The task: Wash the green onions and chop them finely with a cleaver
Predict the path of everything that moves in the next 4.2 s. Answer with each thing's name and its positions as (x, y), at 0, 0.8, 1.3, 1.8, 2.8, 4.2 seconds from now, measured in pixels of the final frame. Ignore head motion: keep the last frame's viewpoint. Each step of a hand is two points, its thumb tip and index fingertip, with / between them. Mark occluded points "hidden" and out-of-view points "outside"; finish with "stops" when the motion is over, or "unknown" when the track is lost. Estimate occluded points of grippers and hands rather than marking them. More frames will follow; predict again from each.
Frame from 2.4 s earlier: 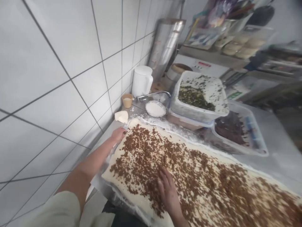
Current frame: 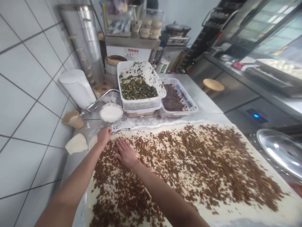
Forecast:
left hand: (112, 131)/(112, 130) (137, 141)/(135, 137) (111, 175)/(112, 170) (83, 206)/(87, 196) (100, 203)/(100, 193) unknown
right hand: (118, 152)/(119, 140) (118, 178)/(119, 160) (139, 172)/(143, 158) outside/(87, 226) (181, 218)/(185, 200) outside

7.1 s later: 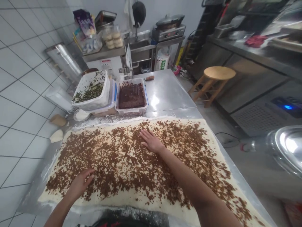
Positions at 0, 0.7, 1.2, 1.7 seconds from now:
left hand: (93, 175)/(96, 171) (78, 178)/(82, 174) (67, 174)/(72, 170) (73, 176)/(79, 171)
right hand: (142, 144)/(140, 133) (104, 147)/(106, 136) (83, 164)/(86, 151) (108, 183)/(107, 168)

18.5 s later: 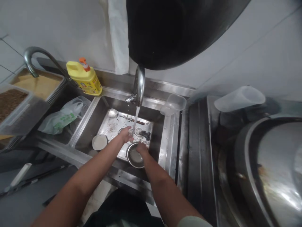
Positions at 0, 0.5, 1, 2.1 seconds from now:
small stainless steel bowl: (136, 156) (131, 132) (130, 127) hidden
right hand: (137, 144)/(139, 143) (140, 134)/(140, 129) (138, 126)/(137, 125) (127, 128)/(129, 115)

